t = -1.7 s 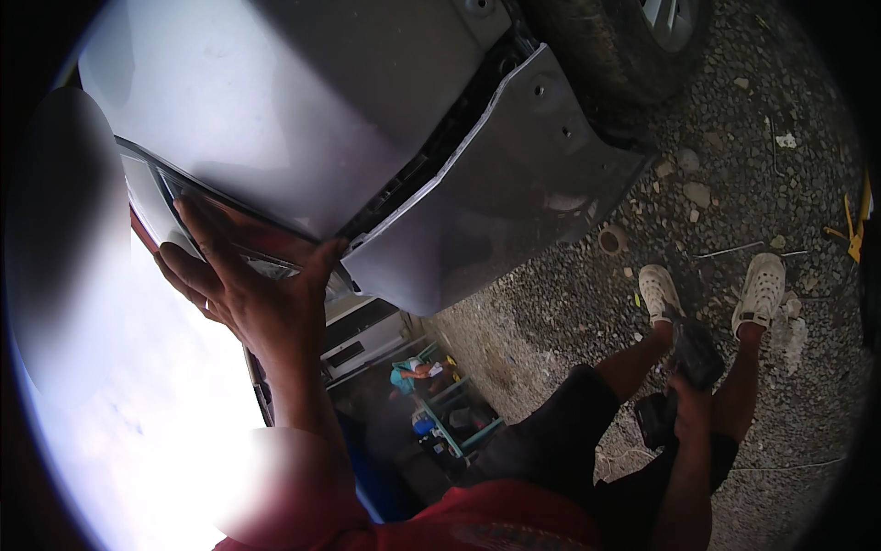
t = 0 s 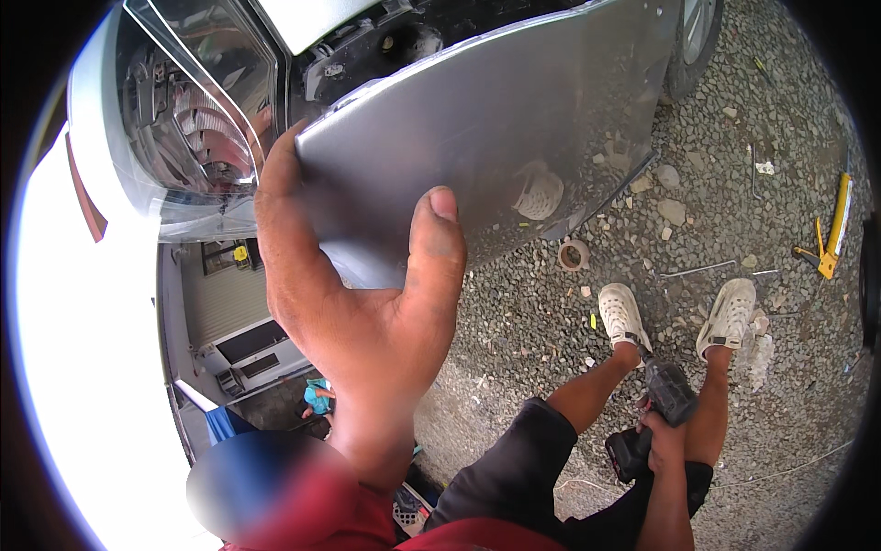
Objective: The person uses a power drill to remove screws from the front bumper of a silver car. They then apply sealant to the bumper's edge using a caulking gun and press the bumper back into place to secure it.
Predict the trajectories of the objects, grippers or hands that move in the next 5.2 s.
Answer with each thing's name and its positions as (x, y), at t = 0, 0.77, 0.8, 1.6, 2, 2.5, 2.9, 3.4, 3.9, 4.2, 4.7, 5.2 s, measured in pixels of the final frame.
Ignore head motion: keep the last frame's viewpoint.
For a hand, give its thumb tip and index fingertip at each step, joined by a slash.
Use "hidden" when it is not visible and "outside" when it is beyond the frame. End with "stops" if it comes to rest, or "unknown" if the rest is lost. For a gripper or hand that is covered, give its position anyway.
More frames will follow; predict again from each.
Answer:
black cordless drill: (658, 413) (659, 406) (660, 407) (660, 398) (663, 394) (660, 396) (703, 342) (786, 203) stops
silver car front bumper: (496, 145) (515, 165) (517, 164) (519, 162) (532, 159) (528, 162) (517, 162) (523, 159) (505, 171) (512, 165) (498, 153) (498, 153)
left hand: (446, 193)/(301, 119) (443, 195)/(334, 91) (442, 196)/(335, 90) (430, 193)/(328, 111) (411, 183)/(365, 117) (380, 156)/(364, 144) (362, 200)/(308, 133) (368, 181)/(320, 121) (376, 179)/(315, 137) (359, 167)/(280, 119) (644, 425)/(649, 268) unknown
right hand: (645, 416)/(652, 388) (645, 412)/(651, 386) (645, 412)/(650, 385) (648, 404)/(650, 383) (650, 398)/(651, 378) (646, 397)/(650, 378) (697, 347)/(710, 339) (772, 224)/(786, 197) (745, 337)/(750, 331) (760, 342)/(759, 341) (723, 370)/(729, 357) (717, 320)/(719, 303)

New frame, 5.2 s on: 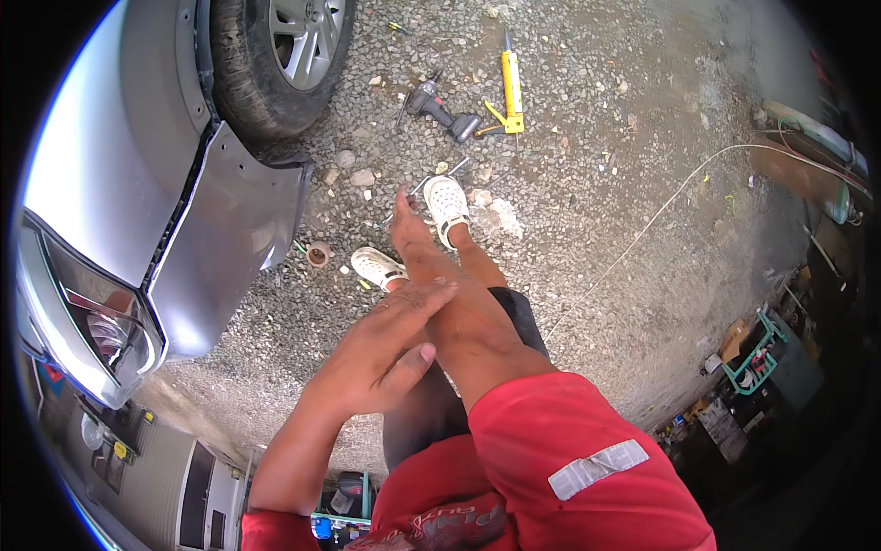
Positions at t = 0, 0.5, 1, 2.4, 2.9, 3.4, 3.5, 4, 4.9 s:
yellow caulking gun with sealant tube: (512, 92) (512, 92) (512, 92) (512, 92) (519, 88) (635, 23) (691, 26) hidden (422, 57)
silver car front bumper: (220, 248) (220, 248) (220, 248) (220, 248) (220, 248) (220, 248) (220, 248) (220, 248) (225, 227)
left hand: (439, 349)/(454, 295) (427, 367)/(435, 316) (390, 428)/(382, 419) unknown
right hand: (417, 228)/(415, 216) (407, 239)/(407, 226) (483, 354)/(495, 333) (508, 125)/(507, 139) (530, 116)/(529, 118) (642, 99)/(634, 68) (679, 117)/(678, 73) (692, 149)/(718, 57) (606, 189)/(577, 133)

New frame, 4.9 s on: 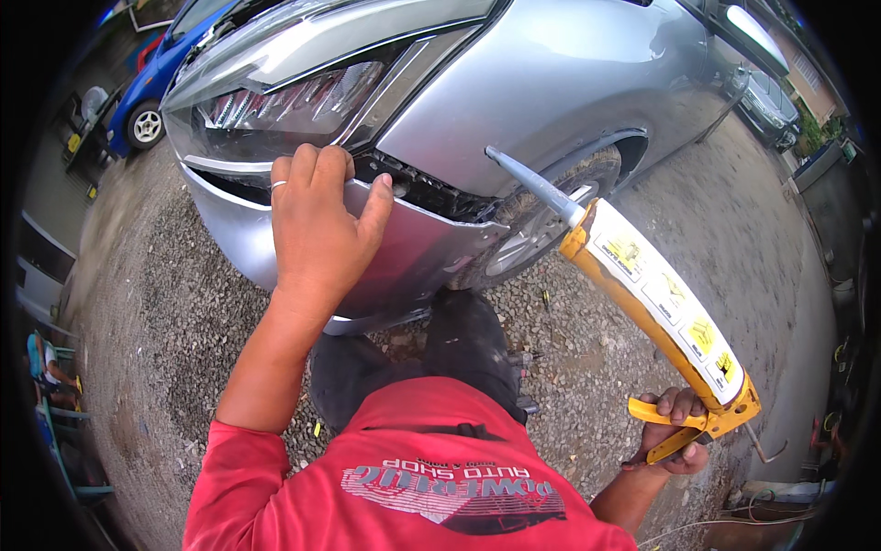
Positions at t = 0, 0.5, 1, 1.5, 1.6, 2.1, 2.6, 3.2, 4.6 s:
yellow caulking gun with sealant tube: (666, 317) (565, 302) (525, 318) (522, 315) (524, 317) (530, 308) (529, 312) (526, 312) (522, 337)
silver car front bumper: (385, 255) (357, 254) (351, 255) (348, 256) (349, 256) (351, 254) (353, 254) (352, 256) (364, 257)
left hand: (379, 181)/(346, 176) (396, 244)/(324, 182) (402, 268)/(321, 182) (411, 262)/(316, 184) (410, 263)/(316, 183) (411, 260)/(314, 185) (405, 261)/(311, 182) (411, 257)/(311, 185) (409, 265)/(325, 184)
right hand: (685, 455)/(694, 409) (617, 430)/(618, 366) (578, 433)/(568, 375) (573, 442)/(565, 377) (576, 442)/(565, 376) (581, 439)/(575, 369) (579, 443)/(570, 374) (570, 446)/(571, 377) (546, 473)/(543, 410)

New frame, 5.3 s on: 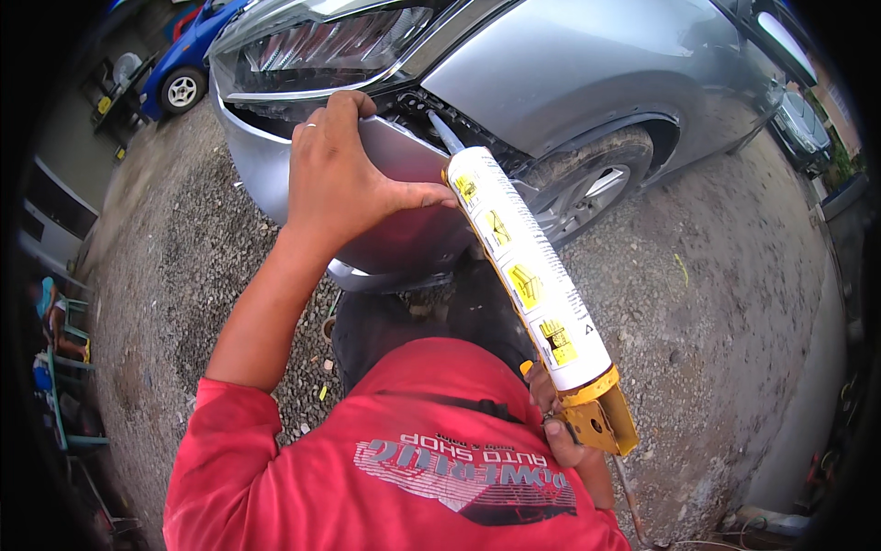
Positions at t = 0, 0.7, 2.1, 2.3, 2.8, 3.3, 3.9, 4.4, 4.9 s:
yellow caulking gun with sealant tube: (541, 289) (545, 298) (565, 310) (569, 311) (573, 311) (581, 306) (620, 301) (667, 342) (614, 419)
silver car front bumper: (390, 207) (385, 210) (395, 214) (394, 214) (394, 214) (394, 215) (396, 215) (412, 216) (412, 218)
left hand: (435, 197)/(366, 109) (438, 199)/(366, 108) (436, 189)/(363, 110) (436, 188)/(362, 109) (432, 186)/(360, 109) (429, 185)/(359, 109) (430, 184)/(361, 111) (417, 178)/(351, 108) (401, 177)/(345, 111)
right hand: (539, 424)/(551, 412) (533, 431)/(548, 418) (549, 439)/(564, 425) (550, 438)/(566, 424) (554, 436)/(571, 427) (565, 429)/(581, 416) (617, 417)/(622, 384) (648, 397)/(656, 378) (591, 431)/(610, 427)

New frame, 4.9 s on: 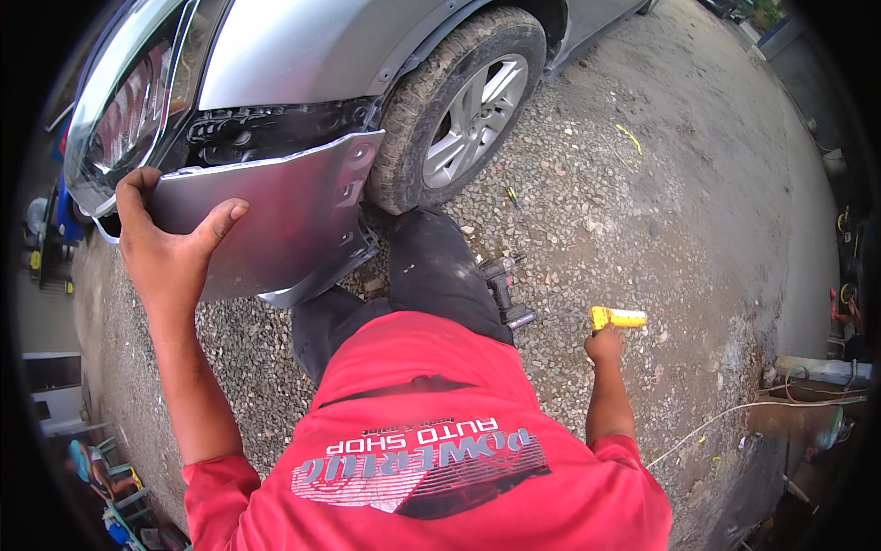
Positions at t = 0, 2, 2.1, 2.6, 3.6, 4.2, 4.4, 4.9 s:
silver car front bumper: (268, 231) (228, 203) (228, 203) (214, 197) (222, 175) (223, 178) (222, 179) (218, 172)
left hand: (234, 199)/(159, 173) (290, 237)/(229, 194) (290, 237)/(229, 193) (289, 232)/(226, 187) (197, 179)/(79, 176) (229, 155)/(87, 165) stops
right hand: (594, 339)/(612, 328) (400, 172)/(412, 138) (391, 173)/(400, 134) (261, 221)/(228, 189) (285, 224)/(256, 155) (291, 227)/(263, 168) (292, 228)/(264, 169) (240, 290)/(240, 254)

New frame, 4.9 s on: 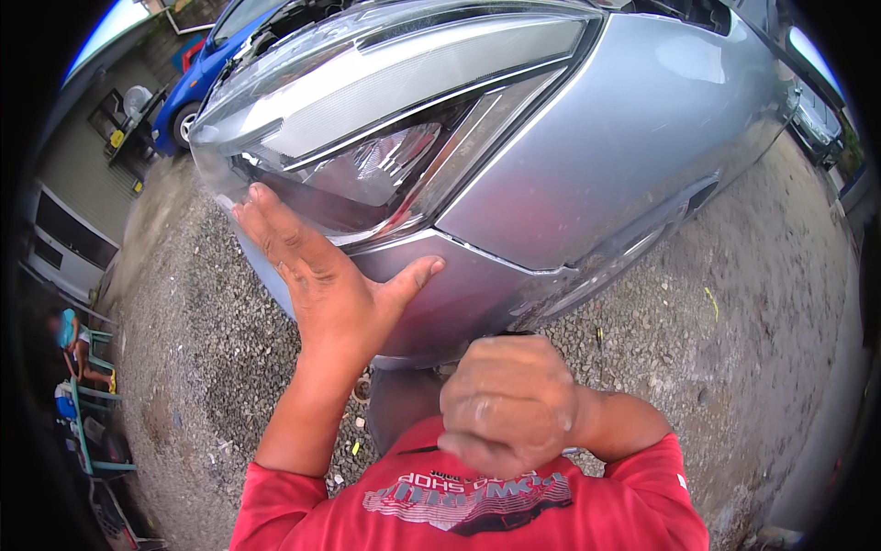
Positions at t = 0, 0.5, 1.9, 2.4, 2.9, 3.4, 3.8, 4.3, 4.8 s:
silver car front bumper: (429, 296) (402, 295) (384, 286) (378, 277) (349, 289) (417, 291) (407, 290) (406, 286) (408, 303)
left hand: (432, 264)/(263, 189) (408, 262)/(262, 186) (430, 332)/(387, 287) (427, 324)/(390, 290) (371, 306)/(279, 267) (406, 253)/(231, 218) (405, 259)/(237, 208) (398, 248)/(249, 198) (395, 248)/(246, 192)
right hand: (449, 440)/(463, 416) (422, 343)/(462, 337) (396, 296)/(429, 299) (389, 324)/(420, 327) (373, 300)/(407, 301) (453, 343)/(449, 272) (451, 365)/(431, 317) (409, 379)/(428, 363) (430, 405)/(444, 385)

